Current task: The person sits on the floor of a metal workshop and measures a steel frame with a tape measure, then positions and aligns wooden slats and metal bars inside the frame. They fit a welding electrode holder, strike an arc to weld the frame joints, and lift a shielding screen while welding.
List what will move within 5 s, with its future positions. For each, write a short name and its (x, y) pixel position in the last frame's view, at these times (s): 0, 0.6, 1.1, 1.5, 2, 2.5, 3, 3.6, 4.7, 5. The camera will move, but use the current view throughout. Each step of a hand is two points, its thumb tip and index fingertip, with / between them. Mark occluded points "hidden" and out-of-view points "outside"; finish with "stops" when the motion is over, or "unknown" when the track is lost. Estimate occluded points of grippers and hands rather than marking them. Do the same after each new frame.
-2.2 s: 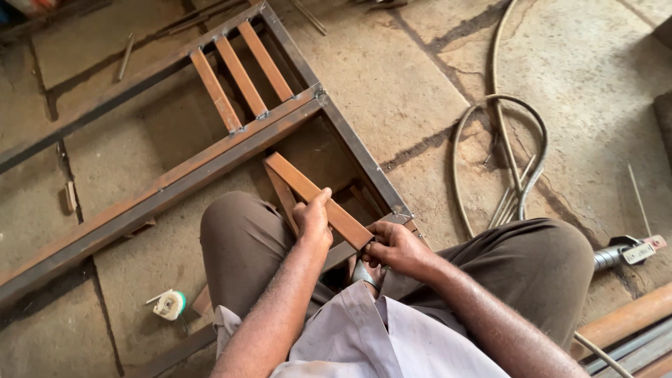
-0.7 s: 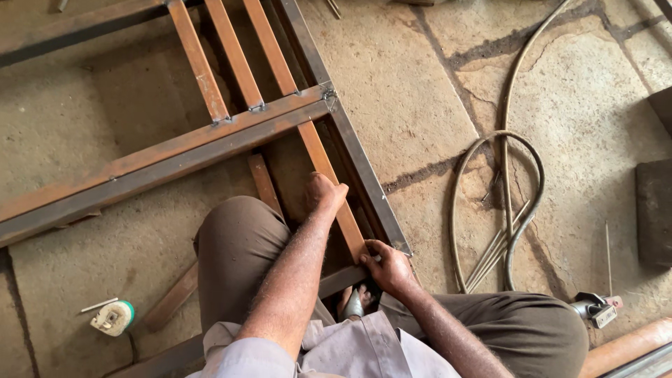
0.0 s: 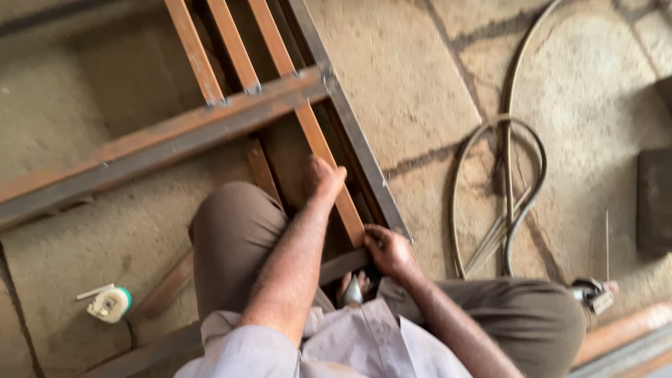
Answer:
rusty rectangular steel tube: (330, 175) (331, 172) (333, 173) (333, 175) (332, 173) (331, 172) (331, 172) (342, 179) (354, 180) (343, 187)
left hand: (340, 169)/(321, 163) (339, 172)/(320, 166) (343, 171)/(322, 165) (342, 170)/(322, 165) (344, 166)/(320, 158) (344, 170)/(322, 164) (346, 167)/(319, 163) (337, 162)/(330, 164) (347, 177)/(347, 168) (338, 189)/(333, 177)
right hand: (367, 240)/(366, 226) (382, 249)/(369, 229) (381, 253)/(371, 229) (369, 246)/(370, 227) (378, 249)/(370, 228) (379, 249)/(370, 228) (370, 249)/(372, 225) (401, 210)/(405, 203) (399, 219)/(411, 198) (398, 221)/(409, 200)

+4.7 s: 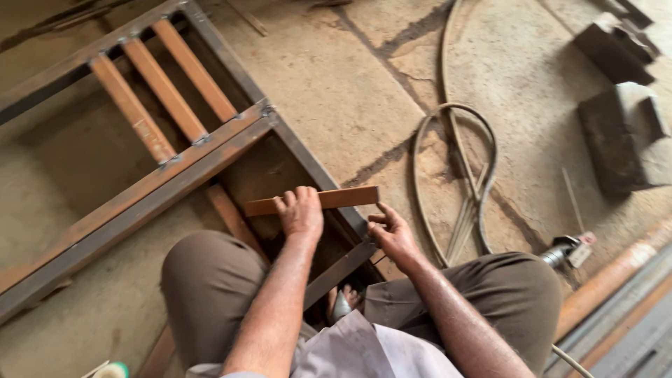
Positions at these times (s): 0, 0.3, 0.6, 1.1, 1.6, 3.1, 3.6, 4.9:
rusty rectangular steel tube: (317, 200) (309, 208) (309, 209) (315, 206) (310, 198) (306, 208) (306, 211) (312, 227)
short welding rod stub: (445, 161) (445, 161) (445, 161) hidden hidden hidden hidden (446, 177)
left hand: (311, 198)/(309, 189) (306, 211)/(300, 201) (303, 211)/(298, 204) (308, 213)/(307, 201) (301, 218)/(291, 190) (274, 231)/(266, 212) (311, 229)/(291, 192) (302, 248)/(297, 213)
right hand: (371, 225)/(378, 202) (370, 227)/(377, 204) (368, 228)/(373, 206) (419, 234)/(419, 213) (512, 361)/(514, 353) (475, 283)/(462, 278) (485, 214)/(484, 212) (453, 157)/(456, 154)

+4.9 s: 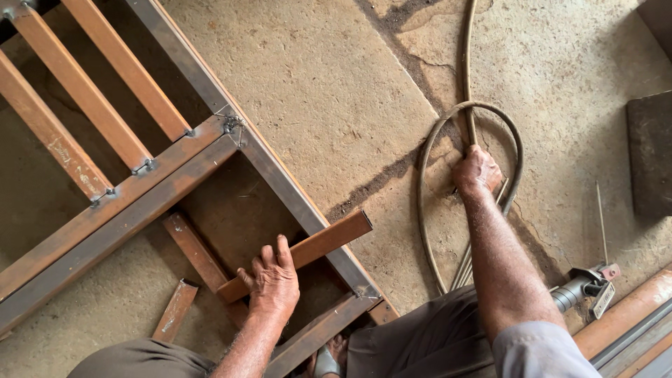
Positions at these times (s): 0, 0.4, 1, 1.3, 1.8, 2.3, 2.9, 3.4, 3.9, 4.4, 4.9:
rusty rectangular steel tube: (296, 255) (297, 255) (298, 247) (298, 248) (299, 247) (299, 246) stops
rusty rectangular steel tube: (174, 312) (174, 312) (174, 312) (174, 312) (174, 312) (174, 312) (174, 312) (174, 312) (174, 312) outside (100, 328)
short welding rod stub: (456, 189) (434, 164) (370, 212) (370, 210) (370, 210) (372, 199) (353, 280) (339, 295) (24, 350) hidden hidden
left hand: (286, 275)/(278, 236) (285, 274)/(278, 235) (287, 265)/(279, 230) (289, 263)/(280, 228) (290, 263)/(282, 228) (290, 259)/(282, 226) (349, 289)/(348, 281) (331, 308)/(334, 294) (35, 351)/(23, 347) (181, 312)/(172, 315) (117, 330)/(92, 324)
right hand: (465, 159)/(469, 155) (436, 167)/(434, 161) (373, 207)/(368, 200) (371, 209)/(366, 201) (371, 209)/(367, 201) (379, 206)/(373, 196) (353, 284)/(351, 286) (351, 297)/(344, 284) (357, 304)/(352, 283) (349, 311)/(345, 291) (309, 309)/(307, 285)

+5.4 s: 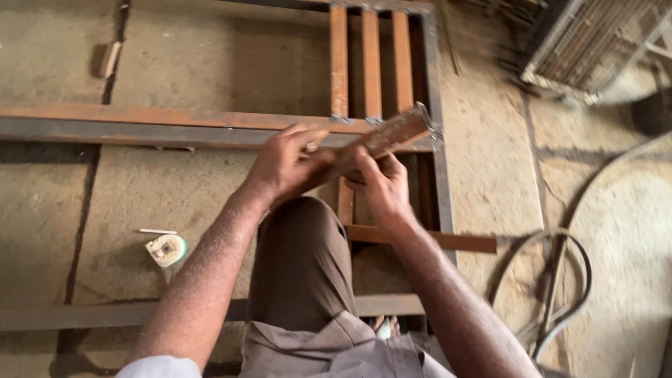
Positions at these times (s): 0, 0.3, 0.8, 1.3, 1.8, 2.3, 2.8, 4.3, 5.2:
rusty rectangular steel tube: (357, 153) (343, 158) (329, 155) (295, 159) (290, 158) (284, 169) (328, 205) (356, 193) (356, 193)
short welding rod stub: hidden hidden (261, 197) (264, 193) (267, 193) (262, 196) (250, 192) (422, 271) (423, 312)
left hand: (326, 161)/(321, 137) (263, 203)/(271, 183) (266, 205)/(256, 197) (265, 203)/(259, 200) (265, 203)/(260, 201) (265, 203)/(258, 202) (249, 193)/(246, 194) (422, 273)/(416, 272) (415, 320)/(407, 314)
right hand: (361, 151)/(357, 153) (337, 167)/(340, 168) (307, 167)/(312, 152) (270, 177)/(269, 160) (265, 173)/(266, 156) (271, 183)/(271, 167) (328, 202)/(327, 209) (427, 274)/(418, 271) outside

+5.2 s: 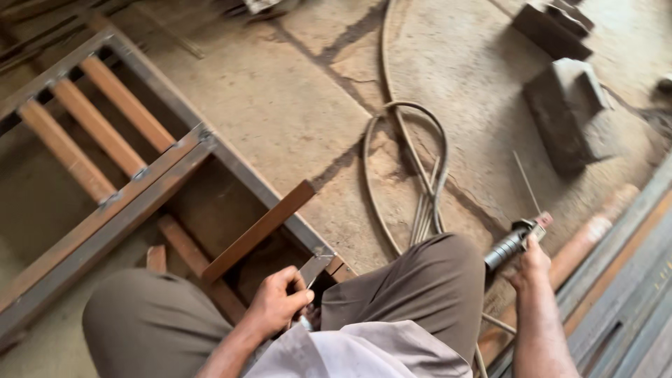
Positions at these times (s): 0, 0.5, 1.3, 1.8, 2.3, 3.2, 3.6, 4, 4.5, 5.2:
rusty rectangular steel tube: (258, 232) (258, 232) (263, 230) (263, 228) (262, 229) (258, 228) (258, 228) (245, 238) (251, 232) (251, 232)
welding electrode holder with red jaws: (518, 240) (574, 236) (418, 246) (403, 240) (406, 240) (409, 245) (419, 238) (495, 242) (472, 243) (469, 245)
short welding rod stub: (311, 283) hidden hidden hidden hidden hidden hidden hidden (319, 207) (311, 183)
grey welding cable: (399, 104) (396, 105) (392, 143) (392, 143) (391, 143) (390, 146) (394, 143) (400, 143) (403, 142) (406, 142)
left hand: (308, 296)/(300, 297) (287, 257)/(290, 252) (268, 239)/(258, 226) (263, 234)/(261, 226) (263, 234)/(262, 226) (265, 231)/(263, 224) (263, 229)/(261, 222) (281, 211)/(283, 204) (323, 212)/(321, 208) (312, 175)/(312, 175)
right hand: (531, 230)/(522, 238) (608, 233)/(588, 219) (432, 299)/(461, 229) (423, 289)/(446, 219) (422, 287)/(445, 217) (426, 290)/(447, 222) (430, 281)/(455, 216) (479, 278)/(511, 229) (459, 281)/(490, 238) (452, 284)/(486, 239)

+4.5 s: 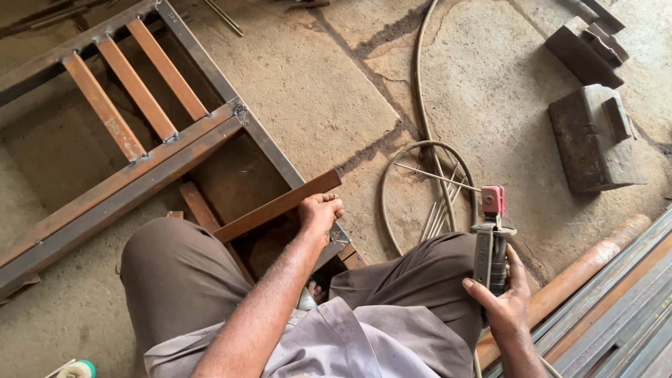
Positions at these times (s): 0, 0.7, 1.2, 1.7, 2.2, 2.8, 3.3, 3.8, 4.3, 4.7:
welding electrode holder with red jaws: (490, 244) (485, 246) (486, 247) (483, 246) (486, 242) (487, 243) (499, 243) (455, 232) (441, 233) (437, 230)
short welding rod stub: (337, 195) (332, 170) (333, 176) (342, 209) (343, 191) (340, 178) (340, 176) (341, 176) (340, 175) (316, 182)
left hand: (341, 200)/(338, 197) (335, 163)/(335, 163) (329, 165)/(329, 168) (344, 213)/(341, 207) (347, 199)/(345, 199) (346, 182)/(346, 190) (344, 183)/(345, 191) (344, 182)/(345, 190) (344, 185)/(347, 191) (320, 185)/(322, 190)
right hand: (468, 282)/(503, 245) (461, 284)/(499, 246) (461, 284)/(501, 246) (458, 283)/(498, 243) (462, 280)/(497, 244) (466, 280)/(499, 243) (483, 281)/(510, 237) (436, 285)/(477, 227) (426, 287)/(465, 229) (425, 283)/(460, 223)

